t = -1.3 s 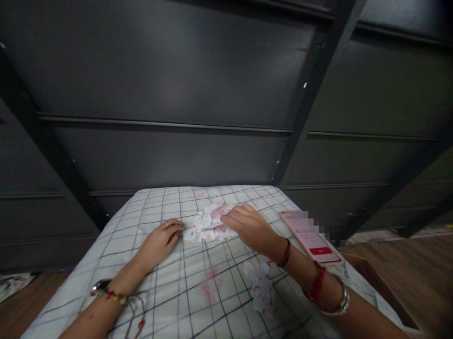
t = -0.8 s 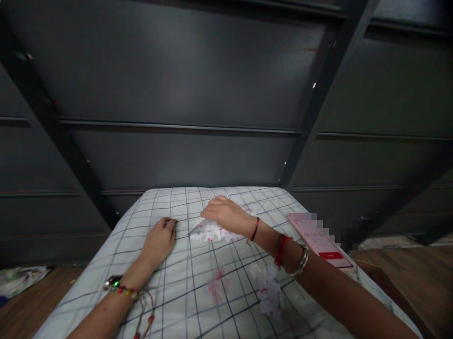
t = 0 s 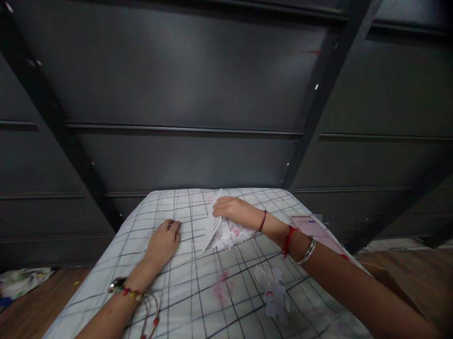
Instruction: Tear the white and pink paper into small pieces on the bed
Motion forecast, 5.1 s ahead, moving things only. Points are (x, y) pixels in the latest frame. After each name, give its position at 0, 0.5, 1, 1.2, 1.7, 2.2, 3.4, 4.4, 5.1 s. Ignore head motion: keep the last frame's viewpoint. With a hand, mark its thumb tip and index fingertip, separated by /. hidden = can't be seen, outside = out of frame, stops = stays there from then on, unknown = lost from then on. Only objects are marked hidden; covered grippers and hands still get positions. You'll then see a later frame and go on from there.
folded white paper sheet: (214, 224) (242, 201) (248, 235) (239, 241) (235, 248) (252, 248) (277, 236) (269, 237) (261, 236)
large pile of white and pink paper scraps: (232, 232) (240, 224) stops
right hand: (215, 216)/(217, 220) (254, 199)/(247, 203) (256, 237)/(242, 234) (248, 244)/(236, 241) (244, 253)/(235, 249) (259, 255)/(251, 255) (285, 239)/(277, 242) (274, 244)/(267, 243) (262, 243)/(258, 241)

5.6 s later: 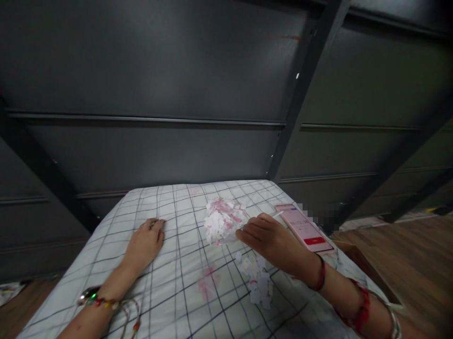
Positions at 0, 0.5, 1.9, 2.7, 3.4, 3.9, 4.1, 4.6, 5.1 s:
folded white paper sheet: (244, 228) (245, 229) (258, 226) (245, 226) (240, 240) (239, 229) (232, 234) (236, 243) (245, 242)
right hand: (243, 237)/(237, 237) (246, 238)/(242, 240) (268, 232)/(257, 233) (250, 237)/(239, 234) (247, 248)/(237, 246) (242, 240)/(234, 238) (236, 243)/(228, 242) (243, 251)/(235, 250) (255, 249)/(243, 248)

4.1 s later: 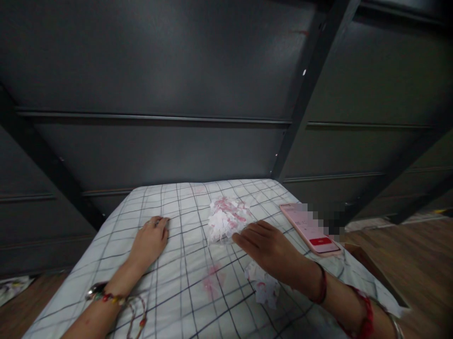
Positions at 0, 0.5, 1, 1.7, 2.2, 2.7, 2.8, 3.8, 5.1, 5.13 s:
folded white paper sheet: (239, 233) (243, 242) (253, 241) (251, 234) (259, 239) (255, 237) (254, 237) (249, 257) (242, 223) (241, 223)
right hand: (243, 241)/(234, 240) (251, 249)/(242, 249) (263, 249)/(250, 247) (261, 243)/(248, 239) (271, 239)/(259, 239) (262, 240)/(251, 239) (263, 242)/(249, 242) (259, 259)/(250, 259) (245, 230)/(241, 232) (245, 231)/(241, 233)

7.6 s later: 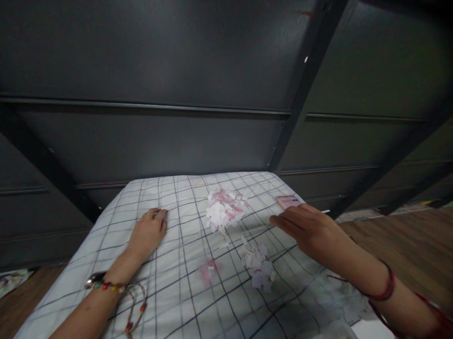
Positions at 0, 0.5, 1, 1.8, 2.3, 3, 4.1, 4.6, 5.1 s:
folded white paper sheet: (275, 222) (262, 224) (289, 221) (256, 235) (256, 212) (251, 217) (247, 222) (244, 223) (247, 225)
right hand: (289, 224)/(270, 223) (272, 224)/(261, 224) (303, 223)/(286, 222) (264, 230)/(256, 234) (262, 213)/(251, 216) (250, 224)/(246, 227) (249, 229)/(243, 228) (248, 228)/(242, 228) (252, 232)/(245, 231)

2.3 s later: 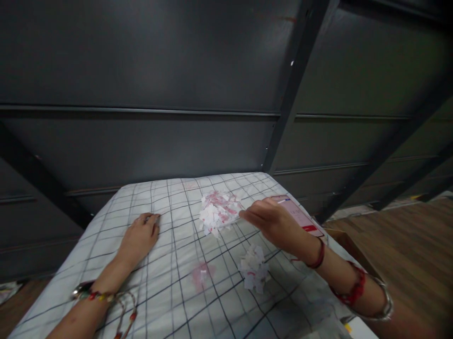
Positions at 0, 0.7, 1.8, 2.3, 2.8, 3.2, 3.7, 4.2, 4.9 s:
folded white paper sheet: (245, 214) (240, 218) (236, 224) (233, 225) (236, 227) (241, 226) (240, 226) (227, 225) (226, 219)
right hand: (251, 215)/(240, 218) (239, 226)/(235, 229) (238, 231)/(232, 230) (237, 230)/(231, 231) (240, 234)/(234, 234) (246, 232)/(238, 232) (246, 233)/(238, 232) (231, 230)/(226, 232) (230, 225)/(223, 226)

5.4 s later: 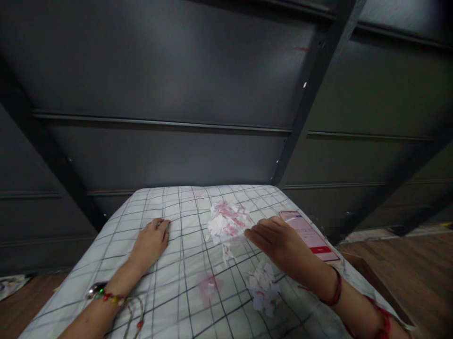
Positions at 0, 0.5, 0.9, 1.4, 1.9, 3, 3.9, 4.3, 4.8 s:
folded white paper sheet: (247, 233) (253, 240) (272, 251) (251, 247) (251, 248) (265, 232) (258, 238) (256, 241) (255, 247)
right hand: (252, 238)/(245, 237) (261, 246)/(252, 245) (283, 254)/(272, 256) (257, 252)/(249, 251) (256, 254)/(248, 254) (274, 233)/(264, 235) (266, 244)/(255, 242) (263, 244)/(253, 244) (261, 248)/(251, 249)

